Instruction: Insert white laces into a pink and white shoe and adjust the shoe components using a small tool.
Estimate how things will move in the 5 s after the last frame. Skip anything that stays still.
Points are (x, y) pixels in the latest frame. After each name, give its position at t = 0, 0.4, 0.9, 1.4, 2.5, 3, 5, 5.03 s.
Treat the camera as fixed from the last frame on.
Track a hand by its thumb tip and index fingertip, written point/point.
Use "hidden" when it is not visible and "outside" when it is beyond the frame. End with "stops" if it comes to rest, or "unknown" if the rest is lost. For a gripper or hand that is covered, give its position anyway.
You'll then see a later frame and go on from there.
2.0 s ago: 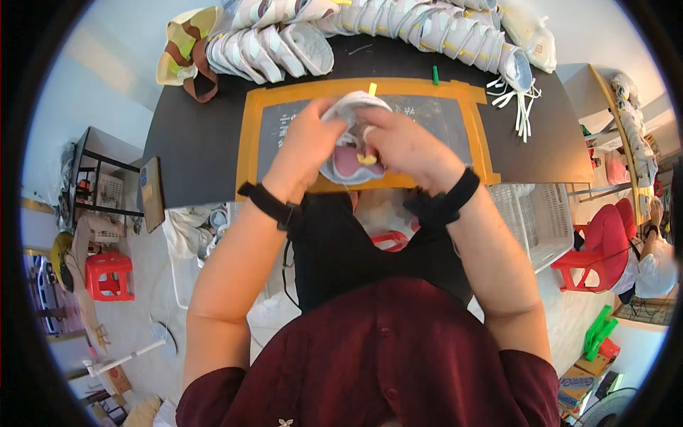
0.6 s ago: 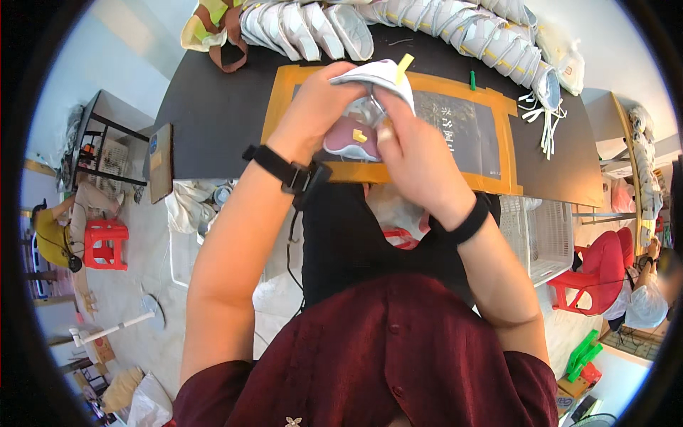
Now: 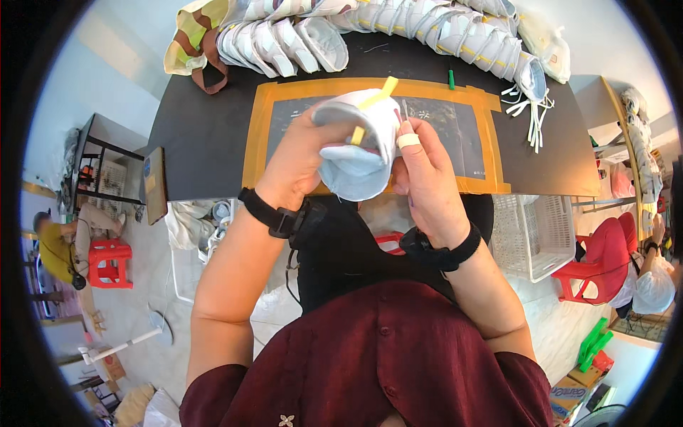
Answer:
laced pink and white shoe upper: (356, 144) (367, 190) (376, 208) (384, 214) (383, 212) (403, 202) (403, 262) (403, 266)
small wooden-handled awl: (406, 120) (416, 152) (427, 193) (431, 182) (438, 201) (428, 224) hidden hidden
left hand: (351, 123)/(362, 106) (363, 177)/(377, 144) (349, 162)/(364, 164) (356, 184)/(364, 180) (360, 211)/(368, 191) (391, 235)/(397, 212) (374, 215)/(379, 219) (378, 218)/(381, 222)
right hand: (406, 127)/(388, 130) (414, 160)/(388, 174) (401, 213)/(395, 190) (424, 201)/(415, 196) (411, 208)/(415, 211) (395, 236)/(408, 226) (426, 287)/(397, 256) (427, 293)/(398, 263)

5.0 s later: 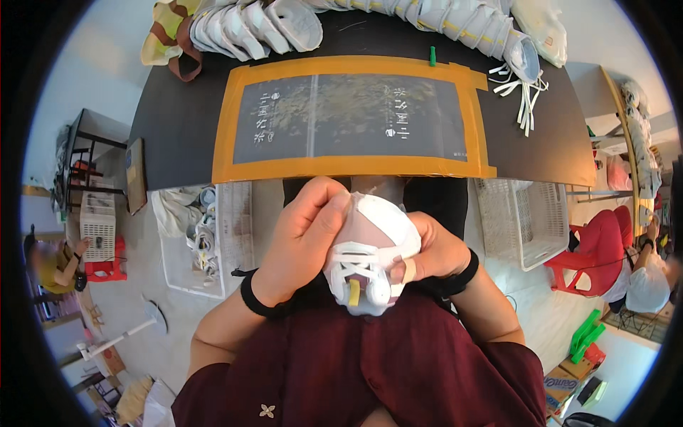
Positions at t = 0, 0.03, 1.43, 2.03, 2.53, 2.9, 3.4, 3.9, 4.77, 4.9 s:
laced pink and white shoe upper: (369, 251) (369, 255) (345, 229) (309, 214) (300, 221) (218, 253) hidden hidden hidden hidden
pink and white shoe upper: (297, 25) (297, 25) (297, 25) (297, 25) (297, 25) (297, 25) (297, 25) (297, 24) (391, 180) (385, 179)
small wooden-handled awl: hidden hidden (398, 187) (357, 213) (373, 212) (385, 217) (362, 219) (394, 228) (434, 175) (431, 169)
left hand: (337, 200)/(344, 203) (340, 202)/(346, 207) (311, 209)/(336, 205) (273, 189)/(308, 180) (264, 208)/(289, 199) (194, 245)/(201, 238) (221, 217)/(225, 204) (299, 57)/(303, 54) (350, 132)/(370, 129) (368, 139)/(386, 137)
right hand: (394, 279)/(365, 244) (396, 285)/(365, 251) (374, 202)/(365, 187) (336, 230)/(336, 174) (343, 232)/(355, 185) (367, 226)/(362, 212) (356, 235)/(356, 222) (381, 241)/(380, 229) (408, 201)/(431, 125) (397, 194)/(411, 121)

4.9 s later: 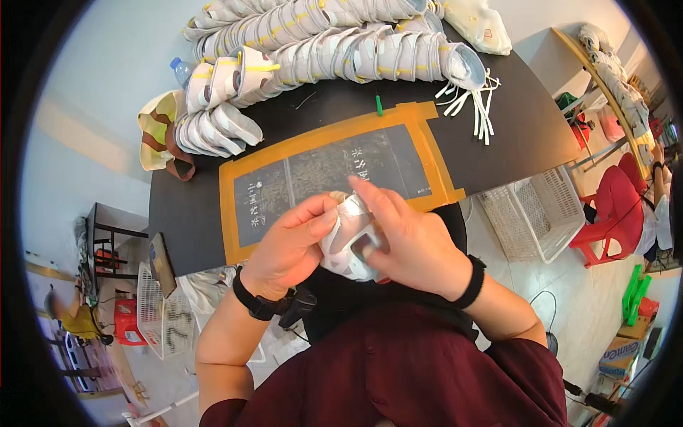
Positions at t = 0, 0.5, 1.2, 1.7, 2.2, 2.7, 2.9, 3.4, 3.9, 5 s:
pink and white shoe upper: (350, 238) (350, 225) (309, 199) (308, 187) (322, 185) (314, 183) (319, 181) (315, 182) (274, 172) (303, 192)
small wooden-handled awl: (387, 218) (374, 202) (357, 181) (341, 220) (348, 218) (344, 218) (343, 216) (355, 229) (368, 244) hidden
left hand: (327, 211)/(343, 203) (322, 235)/(317, 223) (302, 216)/(307, 204) (304, 209)/(306, 196) (316, 209)/(313, 197) (314, 223)/(312, 209) (317, 217)/(316, 205) (318, 216)/(318, 204) (273, 191)/(274, 186) (284, 208)/(287, 195)
right hand: (370, 246)/(361, 183) (368, 224)/(369, 189) (355, 209)/(356, 171) (348, 239)/(337, 214) (358, 229)/(339, 211) (354, 224)/(336, 226) (352, 219)/(338, 222) (335, 219)/(336, 213) (384, 250)/(379, 253) (477, 106)/(475, 100)

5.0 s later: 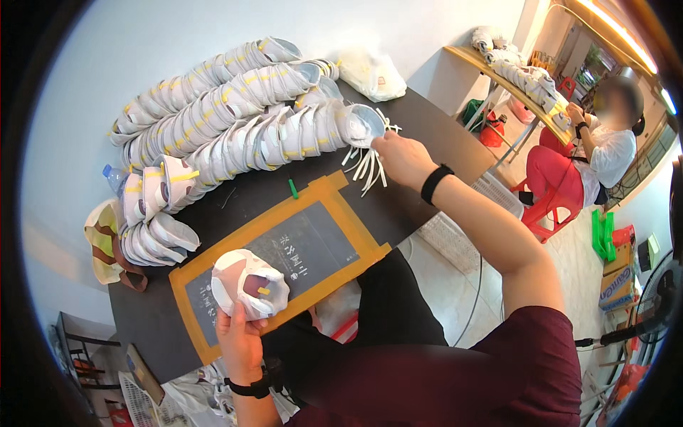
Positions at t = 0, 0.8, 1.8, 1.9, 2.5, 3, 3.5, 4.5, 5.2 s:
pink and white shoe upper: (249, 285) (254, 291) (244, 303) (246, 303) (244, 303) (248, 297) (250, 295) (259, 270) (265, 277)
small wooden-handled awl: hidden hidden hidden hidden hidden hidden hidden (361, 226) (293, 258)
white shoe upper with pale blue lining: (362, 125) (336, 91) (331, 95) (335, 95) (359, 109) stops
bunch of white laces: (367, 163) (367, 163) (367, 163) (367, 163) (366, 161) (378, 181) (376, 183) (385, 175) (385, 175)
single white lace: hidden hidden hidden hidden hidden hidden hidden (354, 229) (295, 249)
left hand: (237, 303)/(236, 290) (240, 310)/(241, 299) (238, 322)/(231, 307) (237, 323)/(230, 307) (237, 322)/(231, 307) (244, 320)/(237, 305) (242, 316)/(238, 301) (257, 293)/(251, 277) (271, 294)/(265, 282)
right hand: (383, 158)/(380, 153) (359, 97)/(351, 97) (352, 111)/(341, 109) (352, 113)/(339, 110) (375, 133)/(361, 133) (402, 154)/(393, 154) (388, 152)/(378, 145) (369, 232)/(362, 226) (282, 278)/(281, 276)

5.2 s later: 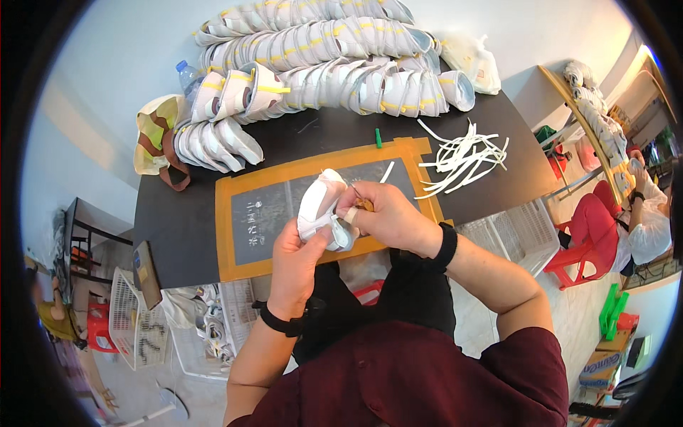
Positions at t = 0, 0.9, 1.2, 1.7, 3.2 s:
pink and white shoe upper: (326, 210) (307, 193) (309, 194) (309, 195) (316, 205)
small wooden-handled awl: (363, 201) (347, 210) (342, 213) (338, 217) (327, 209)
single white lace: (368, 192) (351, 180) (348, 184) (347, 184) (360, 178)
left hand: (326, 229)/(322, 215) (311, 207)/(306, 203) (312, 211)/(309, 206) (313, 211)/(310, 205) (311, 213)/(314, 212)
right hand: (344, 216)/(343, 214) (364, 201)/(367, 199) (350, 227)/(339, 210) (350, 233)/(337, 211) (342, 219)/(325, 210)

